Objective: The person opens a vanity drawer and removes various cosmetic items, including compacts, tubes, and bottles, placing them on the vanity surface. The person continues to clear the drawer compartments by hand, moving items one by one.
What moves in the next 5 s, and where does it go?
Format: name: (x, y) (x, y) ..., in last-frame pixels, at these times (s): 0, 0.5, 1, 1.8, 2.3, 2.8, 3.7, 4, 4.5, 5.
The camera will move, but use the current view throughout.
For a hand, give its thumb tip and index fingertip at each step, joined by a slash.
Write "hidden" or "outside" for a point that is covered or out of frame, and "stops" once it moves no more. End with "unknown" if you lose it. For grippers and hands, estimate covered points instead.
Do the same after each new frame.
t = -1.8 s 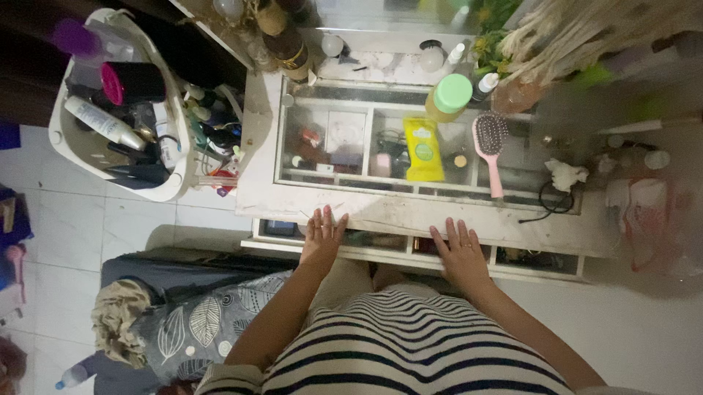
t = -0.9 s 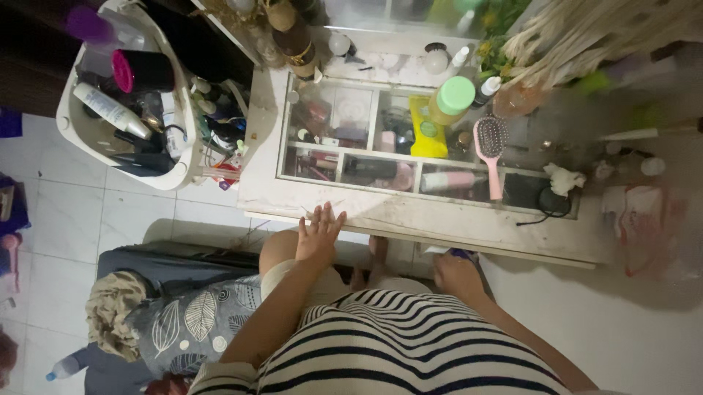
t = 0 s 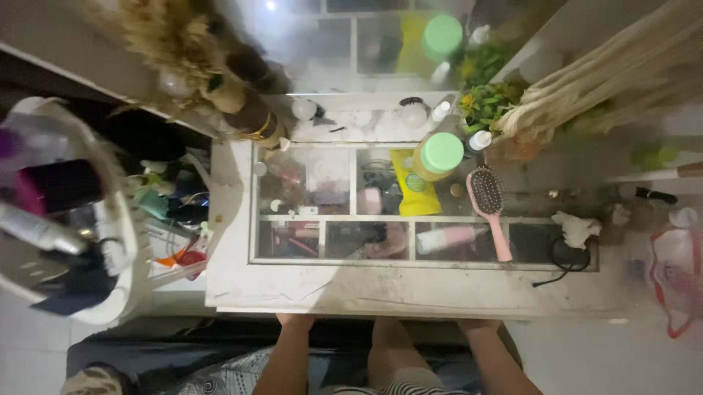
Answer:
white divided vanity drawer: (417, 269) (418, 263) (417, 256) (417, 256) (417, 256) (417, 256) (422, 257) (422, 307) (420, 337) (433, 341)
left hand: (318, 290)/(303, 276) (280, 277)/(295, 262) (371, 318)/(380, 296) (351, 295)/(340, 255) (369, 335)/(360, 292) (347, 302)/(352, 275) (350, 315)/(360, 289) (348, 332)/(357, 305) (350, 382)/(360, 355) (360, 327)/(351, 289)
right hand: (499, 282)/(479, 261) (499, 282)/(480, 268) (391, 315)/(383, 293) (400, 291)/(408, 250) (395, 321)/(412, 271) (407, 322)/(412, 314) (444, 282)/(425, 266) (446, 300)/(427, 289) (425, 362)/(413, 357) (388, 322)/(405, 292)

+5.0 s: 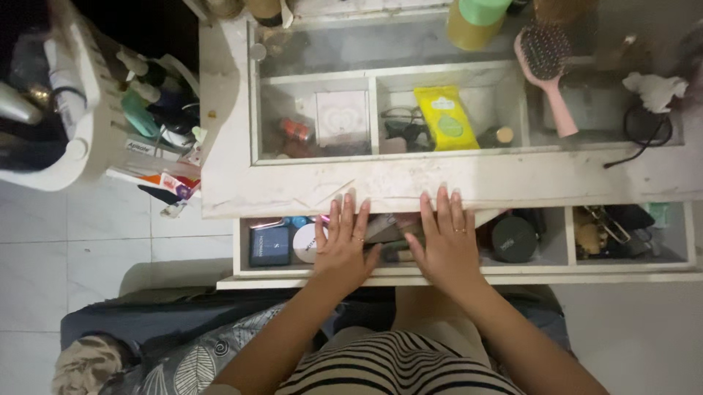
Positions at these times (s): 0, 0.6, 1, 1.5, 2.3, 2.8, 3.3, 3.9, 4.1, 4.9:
white divided vanity drawer: (461, 244) (470, 247) (457, 247) (455, 254) stops
left hand: (379, 248)/(364, 202) (364, 266)/(371, 214) (363, 281)/(377, 231) (379, 295)/(373, 248) (361, 324)/(364, 305) (366, 328)/(365, 322) (365, 355)/(367, 327) (300, 288)/(295, 258) (293, 292)/(287, 266) (305, 302)/(303, 278)
right hand: (409, 235)/(424, 195) (431, 254)/(446, 200) (419, 266)/(450, 213) (410, 279)/(412, 254) (418, 326)/(407, 299) (419, 344)/(410, 323) (408, 351)/(412, 321) (382, 282)/(370, 253) (385, 282)/(376, 259) (447, 325)/(451, 321)

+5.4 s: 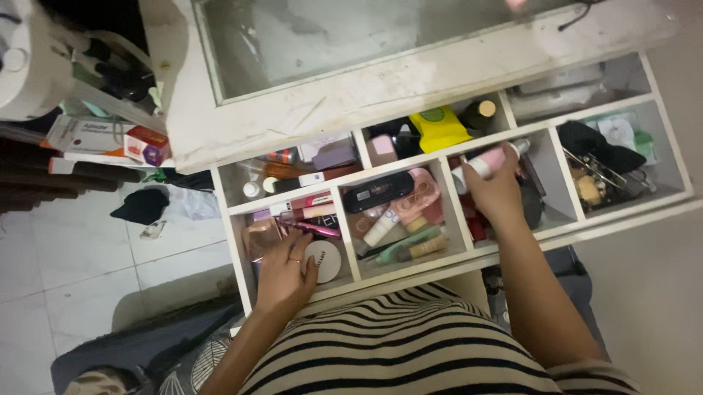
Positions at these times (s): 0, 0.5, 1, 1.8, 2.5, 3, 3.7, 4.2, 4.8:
pink and white spray bottle: (487, 166) (501, 160) (498, 20) (479, 14) stops
bunch of dark glasses: (601, 154) (601, 154) (601, 154) (597, 138) (504, 62) (450, 49) stops
black oblong case: (378, 191) (378, 191) (378, 191) (378, 191) (378, 191) (378, 191) (379, 196) (381, 206) (401, 202)
left hand: (311, 261)/(308, 235) (311, 258)/(310, 234) (311, 260)/(312, 237) (318, 263)/(321, 242) (311, 265)/(313, 246) (310, 267)/(313, 248) (292, 255)/(291, 238) (321, 257)/(325, 238) (388, 236)/(390, 188)
right hand: (467, 167)/(509, 141) (497, 187)/(548, 137) (478, 54)/(518, 5) (590, 175)/(622, 159) (515, 100)/(520, 80) (424, 128)/(419, 116) (401, 221)/(377, 187) (401, 209)/(386, 195) (414, 241)/(400, 188)

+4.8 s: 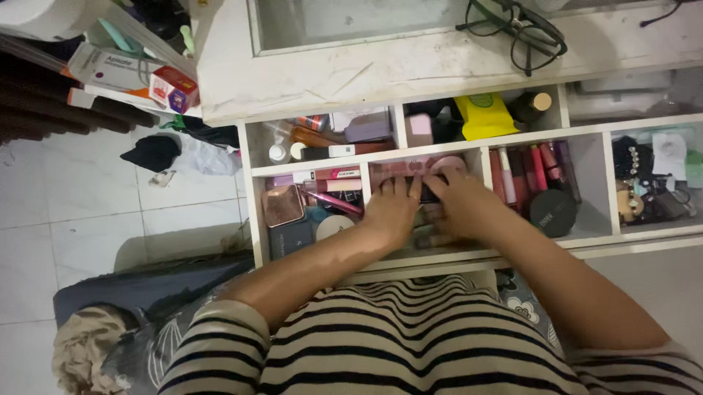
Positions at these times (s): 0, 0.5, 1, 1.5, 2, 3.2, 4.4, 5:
black oblong case: (423, 191) (429, 203) (424, 215) (422, 216) (382, 129) (372, 21) (401, 41) (401, 53)
white sunscreen tube: hidden hidden hidden hidden (351, 190) hidden (366, 27) (359, 39)
small jar with pink lid: hidden hidden hidden hidden hidden hidden (429, 201) (447, 68)
left hand: (406, 223)/(416, 175) (414, 221)/(407, 200) (401, 242)/(394, 226) (398, 244)/(390, 221) (377, 173)/(365, 136) (368, 57)/(341, 26) (400, 66)/(378, 50) (377, 152)/(377, 142)
right hand: (433, 232)/(427, 176) (443, 217)/(444, 172) (432, 245)/(436, 196) (432, 229)/(437, 184) (429, 196)/(428, 182) (415, 188)/(413, 178) (443, 210)/(438, 192) (464, 92)/(463, 53)

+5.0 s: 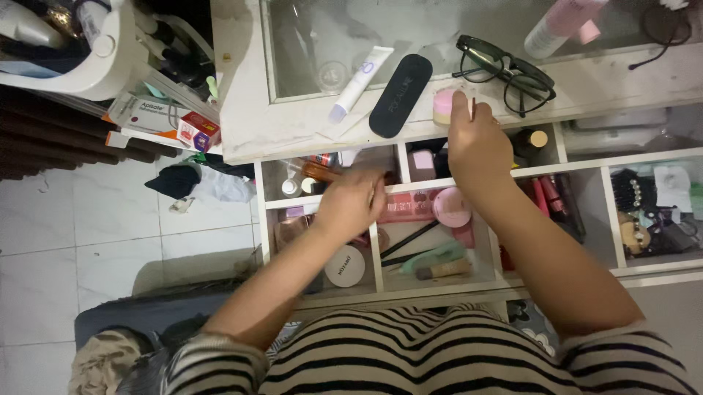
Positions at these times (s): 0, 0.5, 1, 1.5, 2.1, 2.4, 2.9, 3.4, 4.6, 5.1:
bunch of dark glasses: (505, 72) (505, 72) (505, 72) (517, 64) (502, 70) stops
small jar with pink lid: (445, 106) (435, 97) stops
translucent pink case: hidden (459, 106) (471, 114) (470, 78) stops
round pink compact: (451, 206) (451, 206) (451, 206) (451, 206) (447, 201) (448, 202) (458, 194) (458, 50) (428, 33) (428, 33)
bunch of lip gloss tubes: (341, 219) (341, 219) (341, 219) (341, 219) (341, 219) (341, 219) (349, 220) (349, 220) (306, 97) (322, 70)
left hand: (380, 185)/(380, 175) (362, 238)/(367, 224) (356, 246)/(360, 234) (356, 247)/(362, 235) (321, 245)/(318, 219) (328, 242)/(330, 206) (345, 230)/(346, 200) (344, 226)/(345, 207) (295, 114)/(291, 89) unknown
right hand: (462, 128)/(460, 93) (453, 135)/(447, 91) (486, 131)/(476, 119) (480, 117)/(467, 89) (450, 224)/(441, 200) (446, 223)/(439, 205) (469, 195)/(470, 171) (483, 43)/(475, 22) (460, 150)/(449, 135) (446, 235)/(439, 220)

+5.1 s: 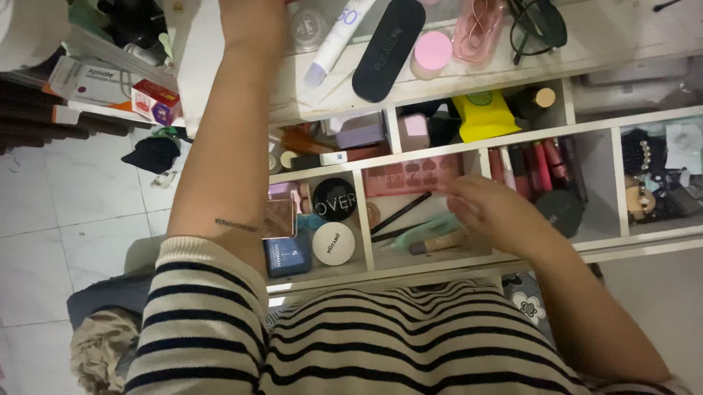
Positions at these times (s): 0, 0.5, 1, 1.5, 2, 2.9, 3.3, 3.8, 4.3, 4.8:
bunch of lip gloss tubes: (305, 15) outside outside outside stops
bunch of green tube, concealer and pencils: (423, 234) (408, 227) (406, 229) (405, 228) (407, 230) (444, 112) outside outside outside outside
right hand: (449, 206)/(442, 189) (416, 245)/(402, 207) (427, 245)/(413, 220) (427, 244)/(416, 223) (417, 250)/(424, 232) (450, 148)/(450, 119) outside outside (481, 47)/(480, 17) (479, 171)/(482, 143)

